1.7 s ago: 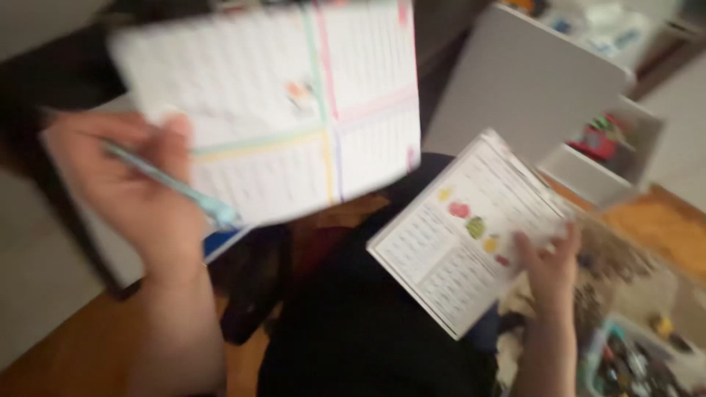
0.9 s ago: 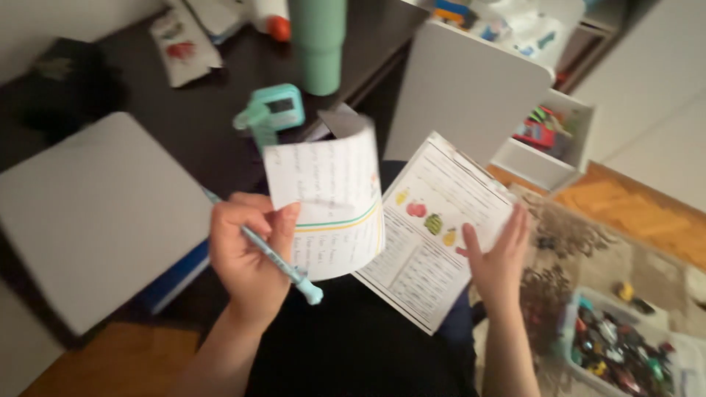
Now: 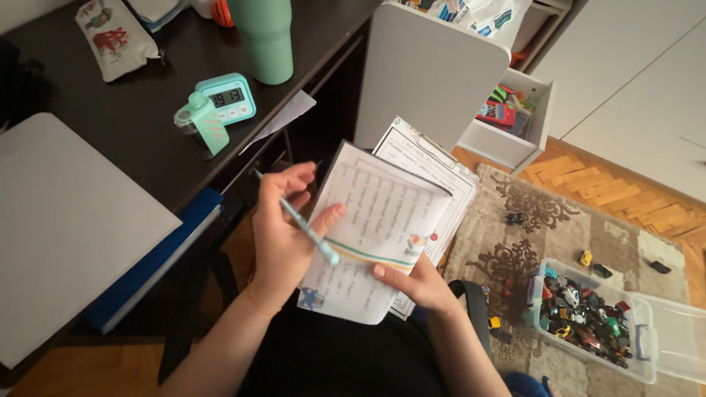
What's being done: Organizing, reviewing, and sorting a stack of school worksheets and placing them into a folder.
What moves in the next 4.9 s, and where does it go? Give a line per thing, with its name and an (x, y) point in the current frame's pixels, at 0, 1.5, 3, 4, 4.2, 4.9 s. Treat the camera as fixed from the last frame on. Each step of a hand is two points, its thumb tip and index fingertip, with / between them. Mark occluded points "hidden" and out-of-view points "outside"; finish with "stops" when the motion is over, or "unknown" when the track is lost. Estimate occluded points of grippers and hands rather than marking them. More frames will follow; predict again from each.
worksheet with colored borders: (373, 234) (361, 246) (408, 271) (417, 233) (396, 159) (358, 53)
light blue pencil: (300, 221) (303, 261) (334, 295) (298, 269) (297, 237) (316, 177)
left hand: (342, 204)/(305, 187) (338, 223)/(340, 220) (348, 262)/(347, 243) (330, 243)/(336, 239) (321, 200)/(331, 202) (327, 156)/(324, 144)
right hand: (380, 272)/(377, 241) (386, 237)/(385, 230) (427, 292)/(428, 285) (480, 240)/(472, 232) (436, 244)/(422, 220) (368, 90)/(364, 94)

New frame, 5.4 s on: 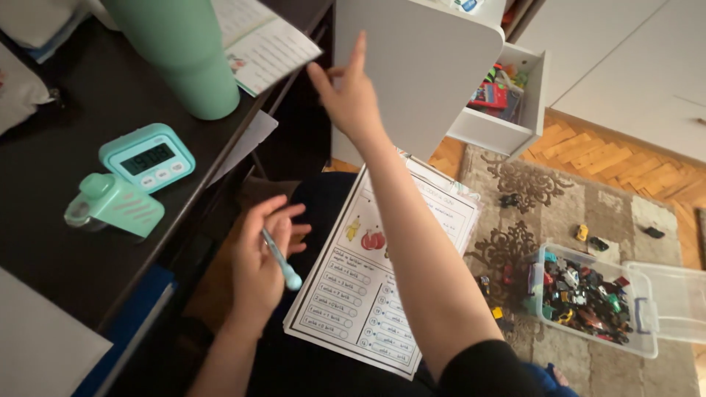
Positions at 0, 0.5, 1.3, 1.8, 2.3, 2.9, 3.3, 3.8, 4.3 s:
light blue pencil: (279, 257) (340, 277) (344, 277) (341, 276) (339, 277) (340, 277) (346, 283) (346, 284) (355, 291)
fruit and crossword worksheet: (370, 251) (399, 257) (404, 253) (402, 252) (402, 253) (402, 252) (433, 237) stops
clipboard with worksheet stack: (370, 251) (401, 254) (406, 249) (405, 248) (405, 249) (405, 248) (436, 233) stops
left hand: (284, 219)/(285, 198) (351, 264)/(343, 233) (348, 256)/(347, 238) (346, 255)/(346, 237) (345, 256)/(343, 237) (345, 255)/(345, 237) (356, 262)/(354, 242) (356, 262)/(354, 241) (380, 278)/(369, 254)
right hand: (315, 70)/(363, 37) (462, 202)/(502, 183) (445, 242)/(439, 230) (443, 240)/(435, 231) (444, 240)/(438, 227) (445, 238)/(439, 227) (477, 227)/(469, 218) stops

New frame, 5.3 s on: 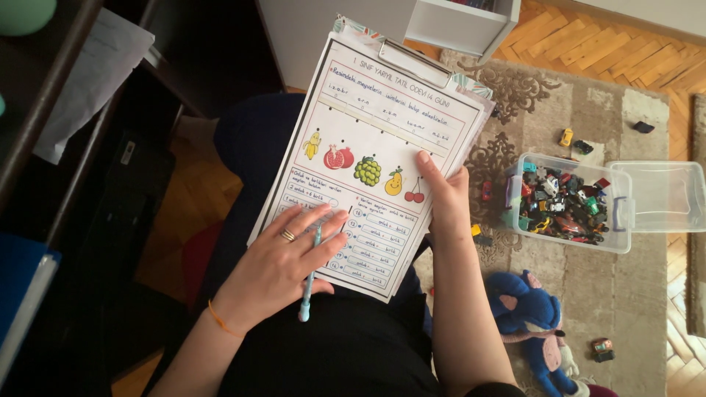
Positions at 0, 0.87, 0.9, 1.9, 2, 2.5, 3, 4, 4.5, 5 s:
light blue pencil: (311, 270) (310, 271) (310, 271) (306, 283) (307, 285) (313, 300) (305, 313) (177, 350) (2, 311) (114, 395)
fruit and crossword worksheet: (370, 169) (370, 169) (370, 169) (370, 169) (368, 169) (354, 181) (337, 184) (251, 204) (68, 120) (215, 167)
clipboard with worksheet stack: (372, 163) (372, 163) (372, 163) (372, 163) (371, 163) (352, 181) (337, 183) (318, 203) (315, 188) (315, 187)
left hand: (332, 296)/(344, 238) (330, 293)/(343, 238) (330, 293)/(343, 238) (336, 289)/(334, 251) (338, 286)/(334, 252) (337, 279)/(329, 271) (320, 289)/(330, 278) (196, 316)/(193, 305) outside (154, 341)/(154, 306)
right hand: (422, 156)/(415, 149) (422, 157)/(416, 148) (422, 157)/(416, 147) (421, 156)/(415, 147) (421, 156)/(413, 148) (414, 128)/(467, 89) (357, 88)/(355, 56) (326, 88)/(323, 57) (353, 75)/(348, 49) (335, 79)/(327, 51)

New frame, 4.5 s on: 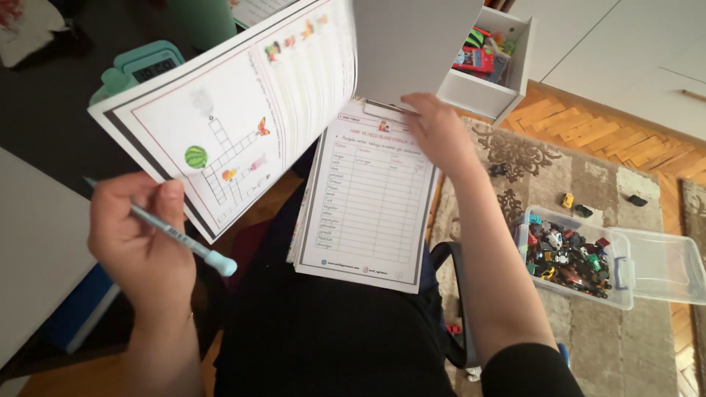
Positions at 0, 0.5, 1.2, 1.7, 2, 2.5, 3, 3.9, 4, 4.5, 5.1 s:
light blue pencil: (165, 228) (233, 298) (322, 128) (329, 272) (276, 189) outside (49, 203) (241, 242) stops
fruit and crossword worksheet: (243, 110) (330, 149) (361, 195) (366, 188) (359, 138) outside (141, 48) (342, 127) stops
clipboard with worksheet stack: (366, 195) (367, 194) (365, 189) (373, 234) stops
left hand: (172, 181)/(165, 189) (267, 263)/(266, 242) (336, 120)/(323, 104) (353, 300)/(346, 245) (294, 157)/(291, 152) outside (52, 118)/(27, 109) (272, 199)/(267, 181) (272, 199)/(268, 181) (275, 199)/(273, 182) (275, 199)/(273, 184)
right hand: (406, 116)/(404, 99) (392, 118)/(389, 98) (385, 125)/(380, 96) (371, 199)/(362, 185) (336, 175)/(342, 148) (324, 174)/(335, 128) (331, 159)/(338, 119) (476, 136)/(468, 134) (474, 137)/(466, 138) (471, 137)/(464, 146) (471, 138)/(465, 148)

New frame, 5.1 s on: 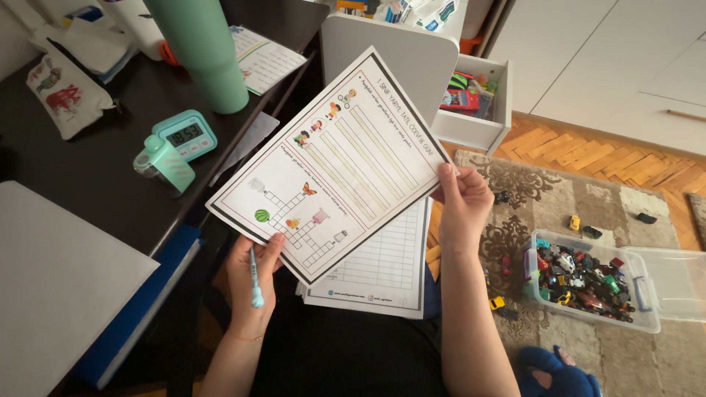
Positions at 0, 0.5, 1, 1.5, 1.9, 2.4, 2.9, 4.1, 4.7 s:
light blue pencil: (254, 273) (253, 274) (253, 274) (219, 281) outside (43, 358) (115, 327) (337, 212) (350, 252)
fruit and crossword worksheet: (332, 168) (332, 168) (331, 168) (291, 150) outside outside outside stops
clipboard with worksheet stack: (373, 265) (373, 265) (373, 265) (373, 265) (373, 265) (373, 265) (373, 265) (381, 227) (384, 226)
table worksheet with red title: (374, 262) (374, 262) (374, 262) (374, 262) (374, 262) (374, 262) (374, 262) (380, 230) (385, 228)
left hand: (279, 235)/(277, 223) (278, 235)/(276, 224) (278, 236)/(275, 223) (234, 231)/(224, 212) outside (23, 333)/(11, 327) (150, 297)/(100, 273) (346, 197)/(334, 182) (365, 224)/(365, 218)
right hand: (447, 166)/(444, 175) (446, 166)/(445, 173) (447, 167)/(446, 174) (428, 154)/(424, 153) (265, 212)/(261, 166) (144, 313)/(106, 262) (205, 278)/(175, 234) (420, 224)/(412, 218) (415, 227)/(409, 219)

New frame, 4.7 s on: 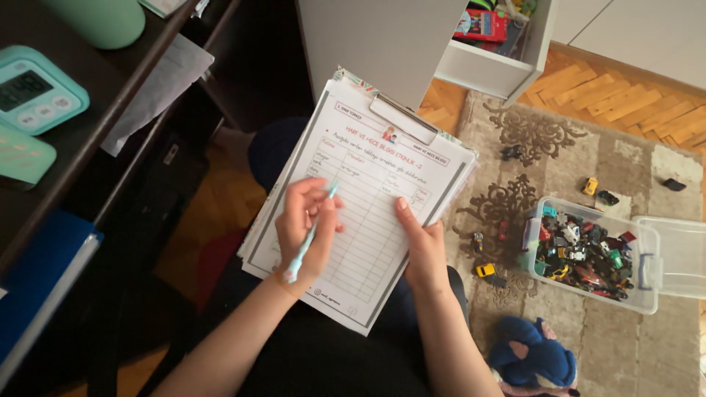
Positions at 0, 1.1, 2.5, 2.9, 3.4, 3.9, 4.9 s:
light blue pencil: (311, 235) (319, 226) (323, 226) (321, 226) (322, 289) (315, 308) (305, 319)
clipboard with worksheet stack: (361, 202) (364, 203) (365, 203) (364, 203) (351, 216) (330, 215) (333, 217)
table worksheet with red title: (360, 207) (361, 209) (361, 208) (361, 208) (349, 222) (333, 220) (331, 226)
left hand: (333, 199)/(336, 191) (341, 200)/(331, 195) (344, 204)/(335, 196) (342, 203)/(335, 193) (354, 302)/(350, 264) (324, 331)/(334, 291) (318, 333)/(325, 300)
right hand: (401, 203)/(397, 189) (403, 204)/(400, 189) (402, 205)/(398, 191) (402, 206)/(398, 192) (391, 199)/(393, 187) (382, 169)/(418, 135) (368, 139)/(354, 114)

